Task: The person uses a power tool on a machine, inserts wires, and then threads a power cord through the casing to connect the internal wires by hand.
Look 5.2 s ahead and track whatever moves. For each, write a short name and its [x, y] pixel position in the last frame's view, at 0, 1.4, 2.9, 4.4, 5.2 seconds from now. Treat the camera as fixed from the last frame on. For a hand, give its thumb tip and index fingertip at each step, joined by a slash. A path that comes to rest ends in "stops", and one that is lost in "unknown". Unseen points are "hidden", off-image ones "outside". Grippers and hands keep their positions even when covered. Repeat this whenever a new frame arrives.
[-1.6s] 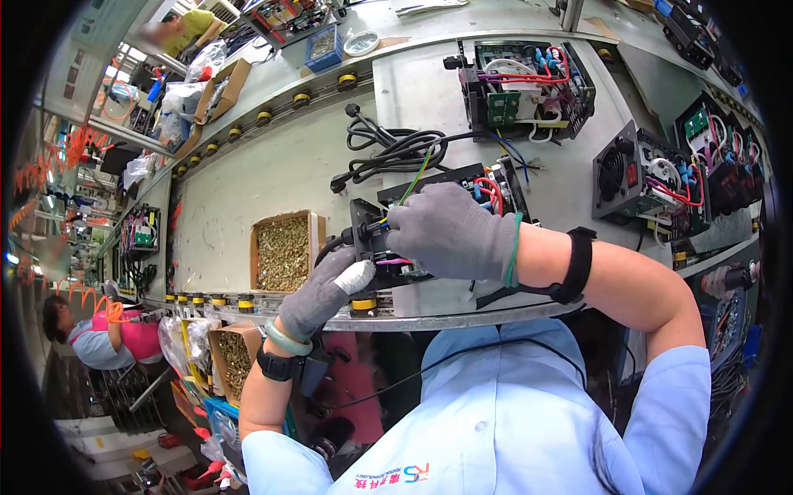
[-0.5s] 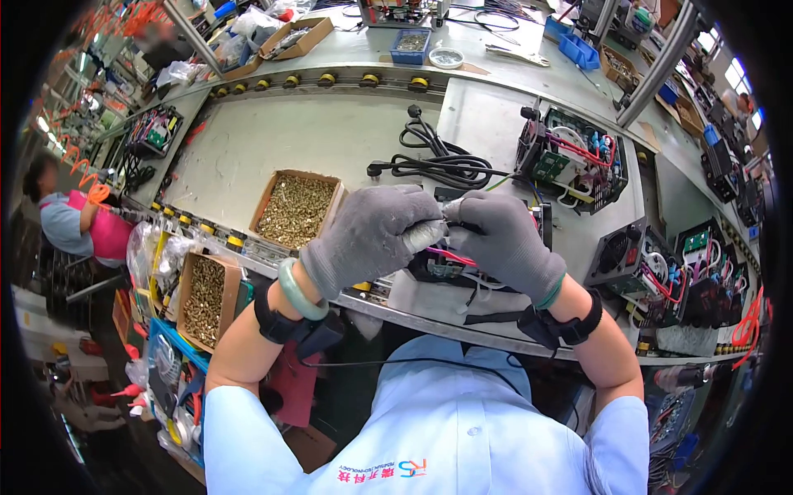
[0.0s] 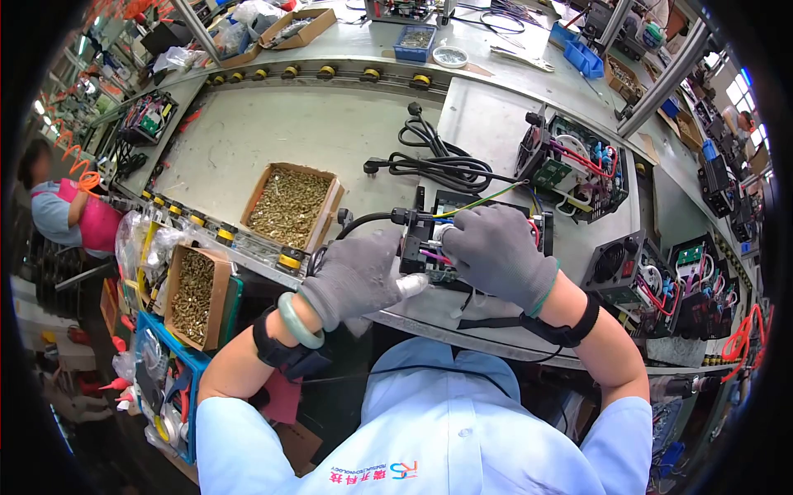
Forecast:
open black welding machine: [473, 241] [470, 245] [475, 248] [487, 253] [487, 253]
black power cord with plug: [325, 251] [325, 251] [336, 249] [489, 330] [489, 330]
black power cord with plug: [444, 166] [444, 166] [444, 166] [503, 120] [541, 186]
left hand: [423, 279]/[398, 245] [411, 281]/[387, 253] [396, 224]/[398, 221] [623, 152]/[618, 149] [674, 297]/[662, 298]
right hand: [458, 248]/[462, 246] [467, 251]/[466, 240] [488, 268]/[486, 255] [644, 171]/[633, 144] [678, 263]/[660, 249]

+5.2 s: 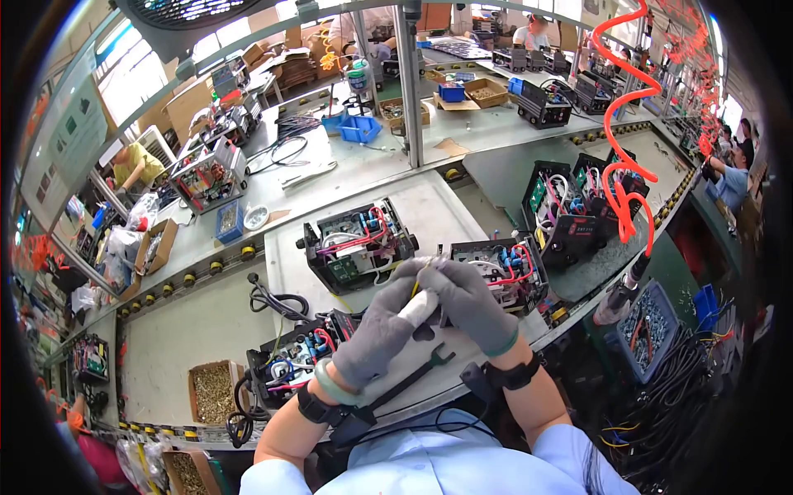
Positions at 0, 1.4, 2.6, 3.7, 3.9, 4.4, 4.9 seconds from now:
black power cord with plug: [295, 307] [293, 312] [401, 316] [434, 329] [431, 329] [435, 324] [421, 317]
left hand: [437, 300]/[441, 304] [399, 250]/[410, 260] [400, 256]/[407, 270] [446, 263]/[452, 258] [427, 271]/[438, 251] [417, 271]/[433, 255] [425, 282]/[439, 266]
right hand: [428, 268]/[408, 271] [400, 214]/[398, 233] [398, 234]/[391, 223] [463, 270]/[473, 265] [463, 281]/[473, 273] [476, 293]/[485, 290] [452, 277]/[455, 273]

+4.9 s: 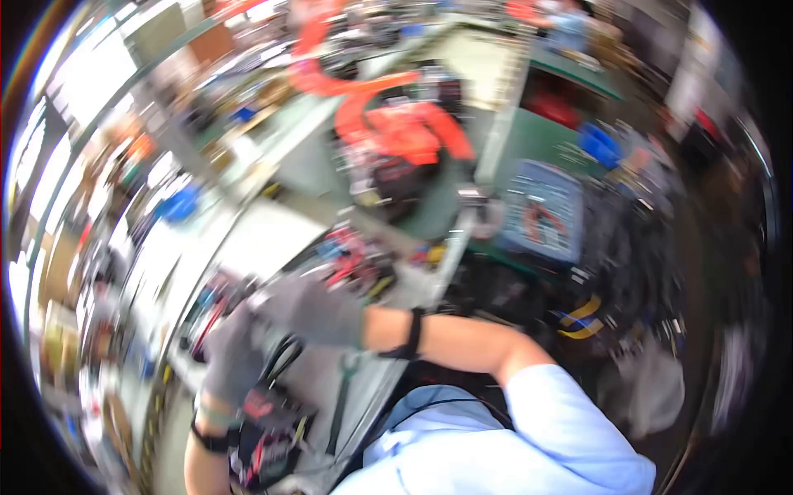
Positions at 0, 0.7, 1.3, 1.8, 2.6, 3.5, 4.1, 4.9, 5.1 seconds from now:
black power cord with plug: [280, 361] [260, 369] [266, 362] [265, 360] [264, 359] [265, 357] [266, 370] [262, 367] [253, 360]
left hand: [262, 331]/[260, 310] [253, 334]/[252, 325] [268, 322]/[268, 319] [256, 331]/[258, 320] [267, 318]/[267, 319] [261, 296]/[275, 314] [250, 340]/[260, 340] [263, 329]/[266, 326] [259, 318]/[266, 314]
right hand: [271, 316]/[270, 311] [278, 292]/[271, 281] [288, 290]/[277, 281] [289, 292]/[280, 287] [288, 294]/[279, 290] [296, 299]/[293, 291] [294, 297]/[292, 289] [297, 272]/[299, 265] [301, 268]/[306, 263]

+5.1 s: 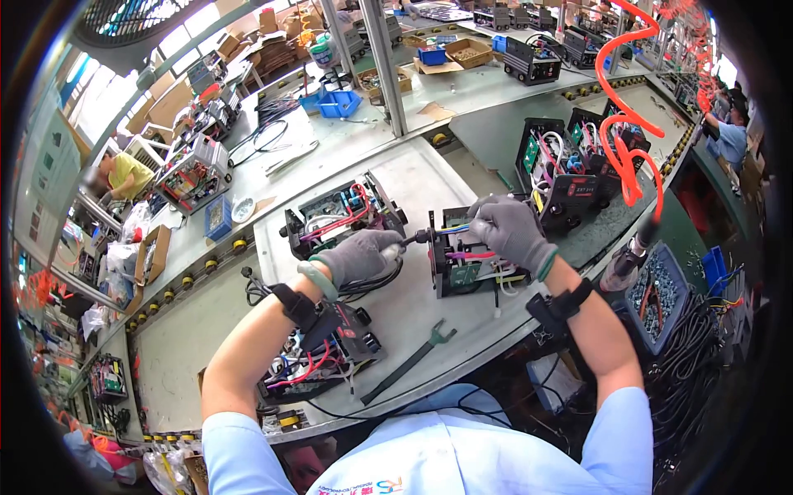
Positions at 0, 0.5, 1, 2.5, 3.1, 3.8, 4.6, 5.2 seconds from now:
black power cord with plug: [365, 283] [369, 283] [357, 289] [379, 291] [394, 277] [394, 282] [405, 292] [426, 295]
left hand: [396, 248]/[400, 247] [396, 260]/[401, 258] [396, 264]/[394, 259] [427, 240]/[422, 269] [413, 257]/[411, 260] [428, 246]/[424, 261] [416, 259]/[423, 248] [422, 256]/[424, 253]
right hand: [471, 226]/[475, 224] [473, 219]/[477, 233] [475, 219]/[479, 231] [471, 220]/[473, 225] [499, 196]/[491, 200] [503, 191]/[497, 194] [467, 200]/[461, 202] [486, 197]/[486, 204]

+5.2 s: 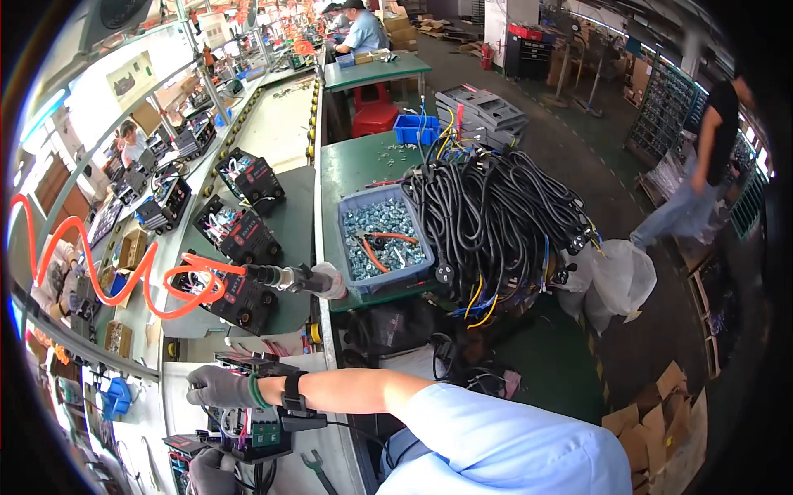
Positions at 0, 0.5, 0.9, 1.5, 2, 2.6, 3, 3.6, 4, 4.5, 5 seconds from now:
black power cord with plug: [258, 475] [259, 479] [255, 483] [245, 484] [241, 482] [253, 479] [252, 473] [255, 476] outside [219, 488] [215, 478]
left hand: [228, 459]/[229, 455] [231, 426]/[225, 428] [217, 429]/[219, 427] [214, 424]/[214, 421] [171, 438]/[191, 450] [201, 459]/[204, 463] [224, 466]/[225, 472] [239, 459]/[249, 458] [241, 445]/[255, 456] [249, 454]/[262, 459] [247, 452]/[259, 460]
right hand: [192, 399]/[202, 397] [191, 414]/[198, 406] [205, 424]/[198, 417] [187, 425]/[189, 423] [196, 445]/[191, 443] [214, 453]/[213, 448] [232, 459]/[226, 456] [223, 431]/[219, 430] [214, 431]/[212, 429] [233, 420]/[233, 419] [237, 424]/[236, 423]

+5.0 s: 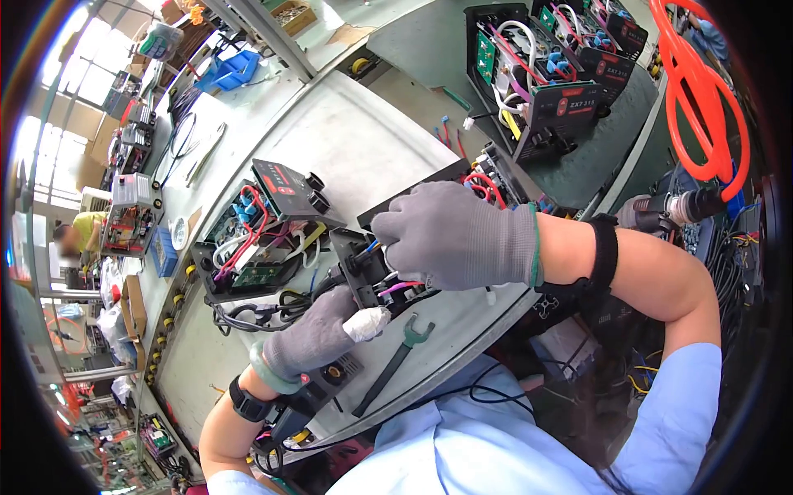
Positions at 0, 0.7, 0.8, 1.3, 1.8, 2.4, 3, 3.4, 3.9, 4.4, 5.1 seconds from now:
black power cord with plug: [291, 307] [294, 300] [291, 298] [278, 314] [275, 318] [347, 350] [334, 325] [260, 335] [271, 321] [269, 327] [217, 359]
left hand: [390, 315]/[380, 316] [390, 316]/[382, 313] [391, 312]/[387, 308] [390, 315]/[377, 313] [394, 308]/[388, 298] [333, 261]/[326, 275] [355, 286]/[335, 287] [407, 326]/[366, 310] [404, 312]/[367, 304] [399, 318]/[377, 303] [285, 327]/[280, 295]
right hand: [414, 262]/[412, 258] [415, 270]/[421, 261] [408, 274]/[415, 264] [409, 270]/[419, 258] [407, 268]/[411, 254] [356, 263]/[359, 250] [399, 259]/[407, 251] [408, 260]/[412, 256] [413, 258]/[414, 256] [421, 255]/[418, 251] [353, 239]/[337, 226]

